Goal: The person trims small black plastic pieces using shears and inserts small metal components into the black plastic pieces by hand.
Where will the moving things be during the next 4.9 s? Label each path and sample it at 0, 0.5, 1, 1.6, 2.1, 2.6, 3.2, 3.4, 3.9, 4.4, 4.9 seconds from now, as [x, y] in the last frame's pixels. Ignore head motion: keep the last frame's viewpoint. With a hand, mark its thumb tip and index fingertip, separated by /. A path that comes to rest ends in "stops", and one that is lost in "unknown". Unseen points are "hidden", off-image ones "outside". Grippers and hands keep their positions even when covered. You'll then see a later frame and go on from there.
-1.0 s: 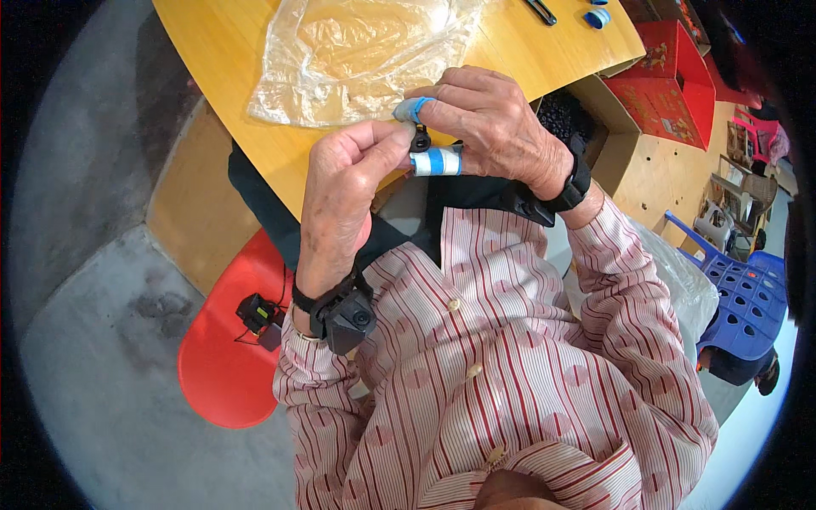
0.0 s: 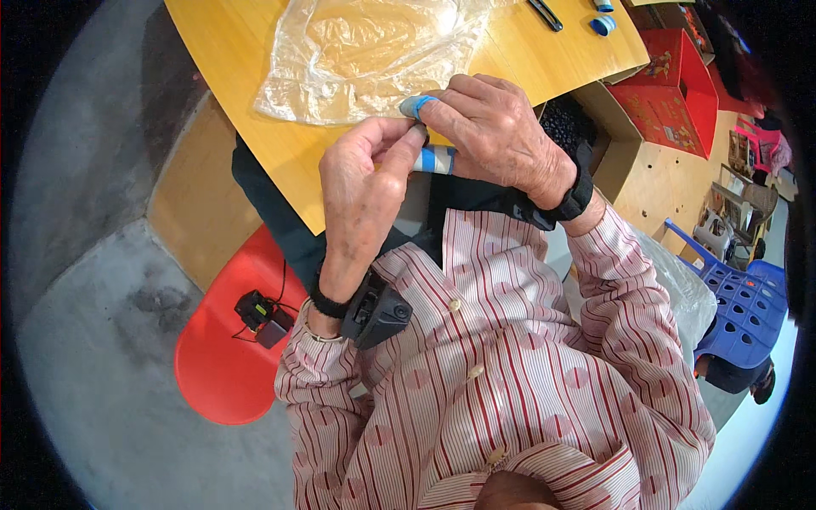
small black plastic piece: [425, 133] hidden hidden [420, 133] [425, 141] [463, 133] hidden hidden hidden hidden hidden
left hand: [417, 131]/[420, 132] [424, 124]/[426, 129] [419, 124]/[423, 131] [392, 128]/[415, 130] [398, 142]/[412, 134] [397, 184]/[413, 180] [379, 201]/[380, 196] [374, 191]/[376, 188] [364, 174]/[368, 171] [360, 182]/[364, 175] [361, 184]/[368, 175]
right hand: [430, 139]/[433, 120] [436, 138]/[438, 120] [434, 142]/[433, 123] [416, 153]/[431, 120] [416, 159]/[427, 126] [448, 151]/[476, 134] [437, 164]/[466, 153] [439, 152]/[455, 150] [444, 152]/[453, 148] [443, 160]/[450, 151] [443, 161]/[454, 153]

